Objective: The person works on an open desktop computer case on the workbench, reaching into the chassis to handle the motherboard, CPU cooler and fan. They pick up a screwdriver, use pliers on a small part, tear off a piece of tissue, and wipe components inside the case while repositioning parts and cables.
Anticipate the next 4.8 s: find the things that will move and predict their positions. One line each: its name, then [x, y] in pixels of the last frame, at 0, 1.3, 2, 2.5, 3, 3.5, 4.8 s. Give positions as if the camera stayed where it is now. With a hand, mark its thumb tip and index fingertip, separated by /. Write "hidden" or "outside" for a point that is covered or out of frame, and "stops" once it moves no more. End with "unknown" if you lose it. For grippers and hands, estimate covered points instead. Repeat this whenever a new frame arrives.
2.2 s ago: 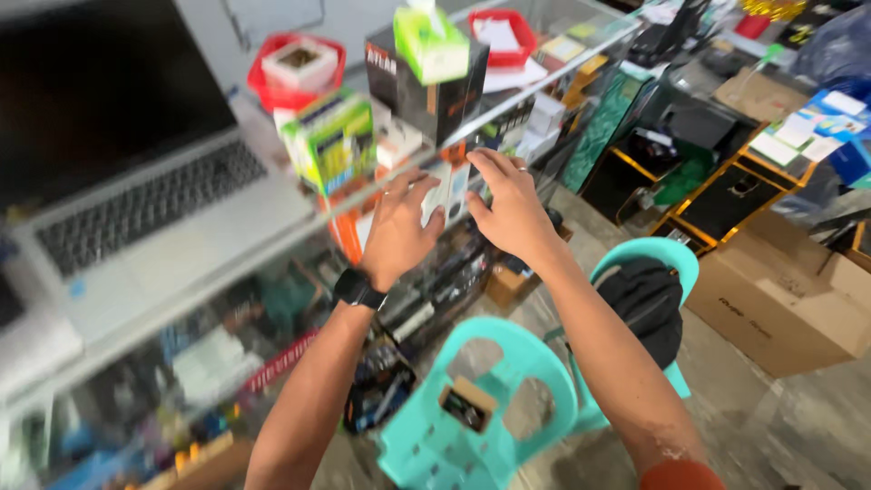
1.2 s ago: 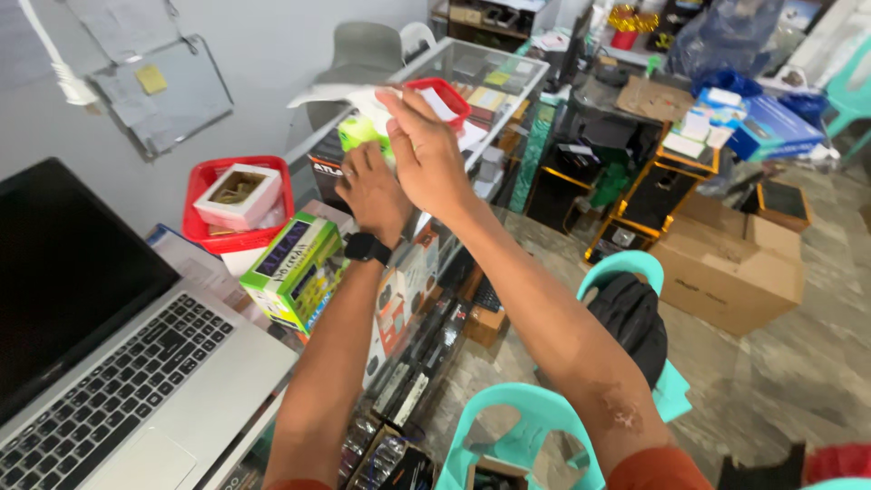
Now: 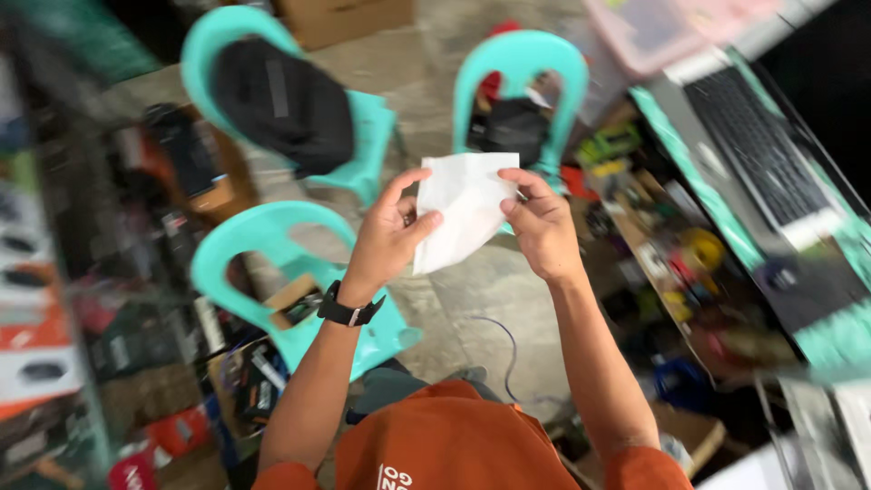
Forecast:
white tissue: [463, 207] [829, 347] outside outside [870, 459] hidden [847, 459]
left hand: [440, 219]/[431, 173] [838, 342]/[858, 340] outside outside outside outside outside
right hand: [504, 206]/[501, 176] [859, 359]/outside outside outside outside [853, 449]/[847, 451] [856, 468]/[853, 462]

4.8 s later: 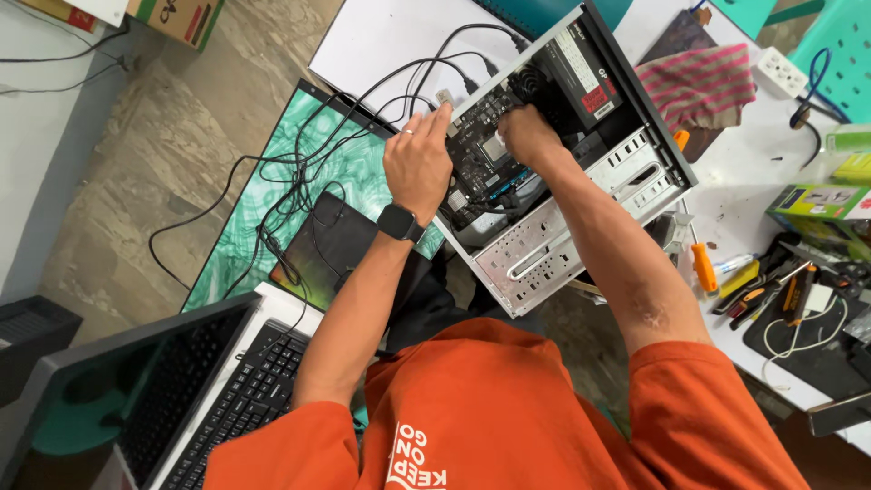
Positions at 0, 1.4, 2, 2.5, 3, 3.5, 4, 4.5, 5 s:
white tissue: [499, 137] hidden hidden [487, 135] [486, 140] [488, 146] [490, 151] [492, 156] hidden
right hand: [508, 135]/[499, 133] [508, 133]/[514, 139] [494, 137]/[493, 137] [494, 133]/[487, 129] [482, 130]/[474, 130] [502, 140]/[494, 138] [494, 131]/[487, 134] [491, 144]/[487, 145] [497, 122]/[499, 133]

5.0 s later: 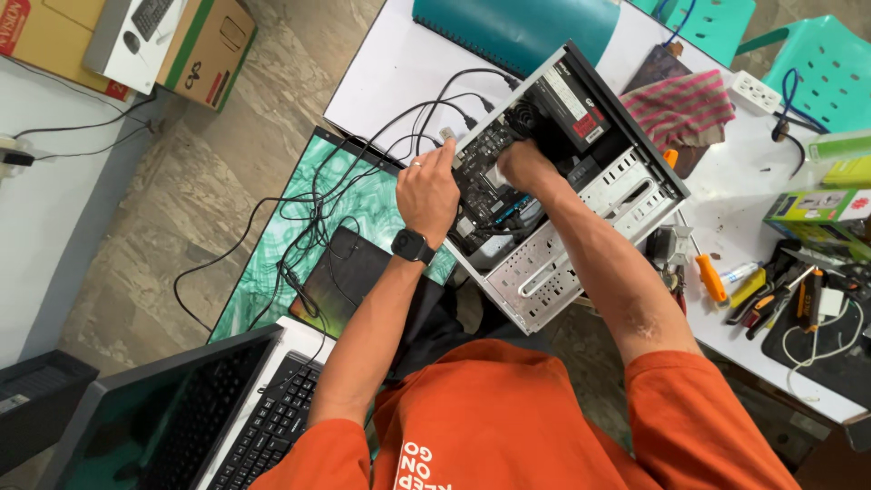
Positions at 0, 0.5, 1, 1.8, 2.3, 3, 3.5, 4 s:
white tissue: hidden hidden hidden [577, 232] [682, 312] [798, 302] stops
white and blue thermal paste syringe: hidden hidden hidden hidden [799, 300] [791, 275] [786, 260] [822, 282]
left hand: [441, 166]/[449, 139] [441, 166]/[450, 141] [440, 165]/[449, 138] [551, 221]/[574, 206] [692, 325]/[691, 319] [743, 283]/[740, 271] [768, 269]/[763, 255] [811, 288]/[811, 260]
right hand: [498, 155]/[500, 165] [487, 184]/[488, 183] [497, 166]/[499, 171] [597, 246]/[590, 221] [690, 320]/[691, 308] [802, 337]/[800, 331] [769, 347]/[766, 340] [836, 304]/[827, 284]

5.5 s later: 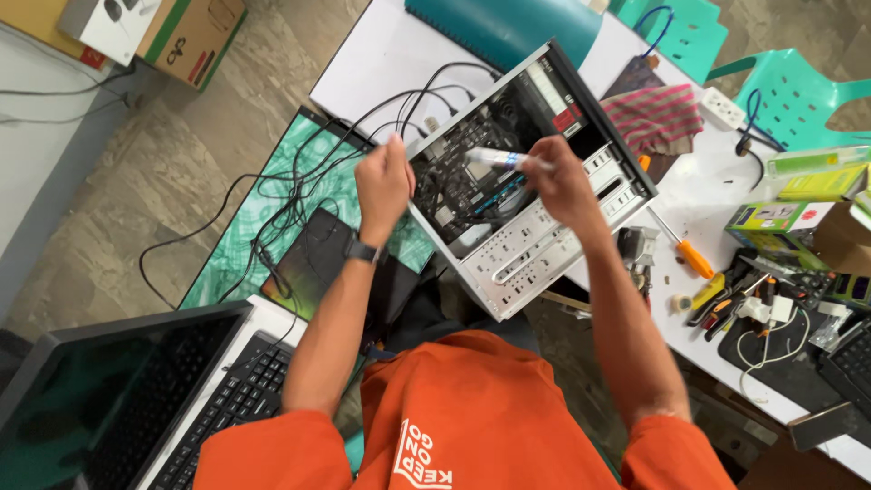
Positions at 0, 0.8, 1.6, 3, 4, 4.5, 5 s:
left hand: [397, 138]/[405, 173] [411, 105]/[416, 129] [419, 111]/[419, 129] stops
right hand: [524, 161]/[533, 157] [501, 157]/[514, 145] [501, 160]/[513, 148] [511, 161]/[525, 150] [499, 153]/[517, 145] [501, 155]/[519, 144] [497, 161]/[512, 148]

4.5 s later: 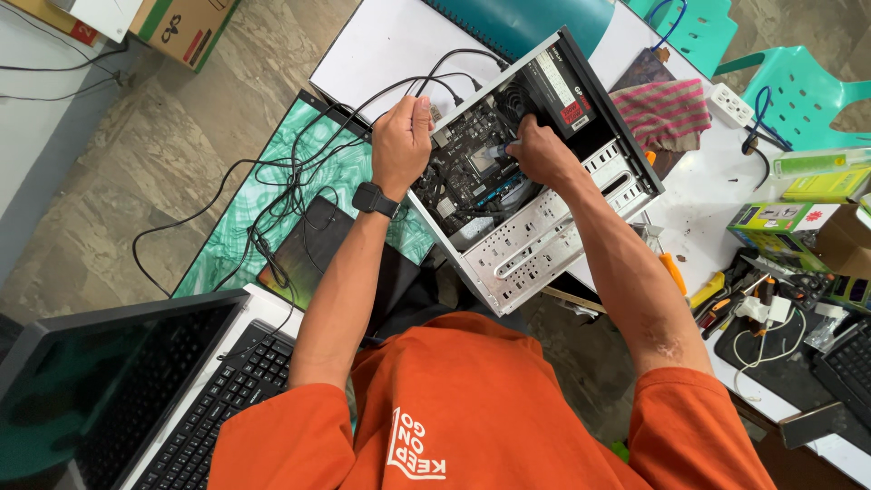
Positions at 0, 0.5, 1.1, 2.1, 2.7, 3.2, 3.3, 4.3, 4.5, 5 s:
white and blue thermal paste syringe: [501, 151] [500, 159] [500, 159] [504, 157] [522, 129] [542, 139] [544, 142] [613, 236] [642, 271] [730, 304]
left hand: [425, 97]/[424, 116] [426, 99]/[425, 117] [424, 98]/[423, 116] [426, 100]/[423, 120] [446, 116]/[444, 112] [492, 138]/[497, 131] [495, 138]/[500, 131] [578, 217]/[574, 214] [618, 250]/[615, 247] [713, 282]/[711, 278]
right hand: [507, 147]/[524, 137] [503, 153]/[517, 141] [505, 152]/[520, 140] [509, 154]/[526, 147] [541, 129]/[552, 128] [563, 138]/[576, 135] [565, 140]/[577, 137] [603, 255]/[622, 236] [649, 268]/[645, 254] [714, 313]/[732, 294]

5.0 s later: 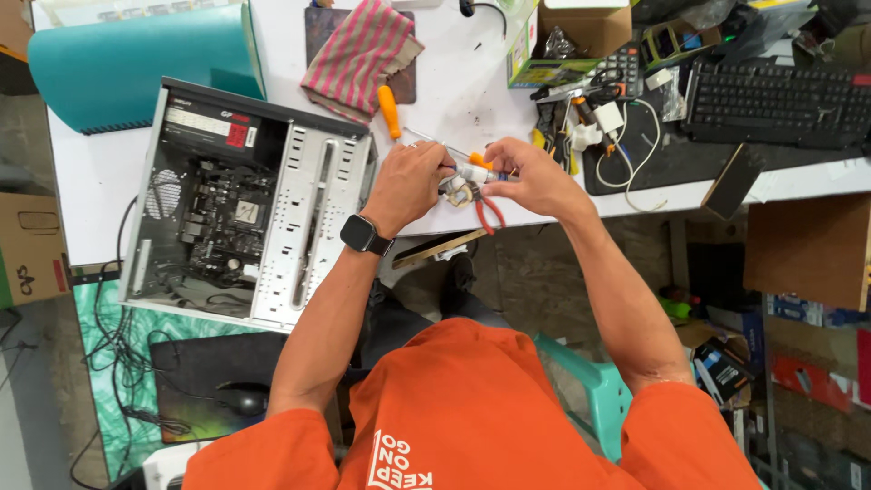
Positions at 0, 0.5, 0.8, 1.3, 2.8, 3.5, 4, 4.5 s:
white and blue thermal paste syringe: [483, 174] [500, 167] [515, 175] [505, 192] [507, 143] stops
CPU cooler with black fan: [456, 189] [456, 189] [456, 189] [456, 189] [355, 156] [188, 190] [202, 182] [222, 187]
left hand: [450, 170]/[444, 169] [482, 165]/[475, 165] [487, 169]/[485, 169] [485, 183]/[481, 178] [310, 162]/[364, 147] [153, 208]/[187, 182] [151, 211]/[159, 194] [194, 204]/[186, 195]
right hand: [487, 190]/[487, 162] [512, 170]/[503, 161] [517, 170]/[509, 168] [507, 203]/[504, 190] [413, 180]/[384, 127] [211, 228]/[155, 164] [210, 217]/[201, 157] [237, 220]/[203, 166]

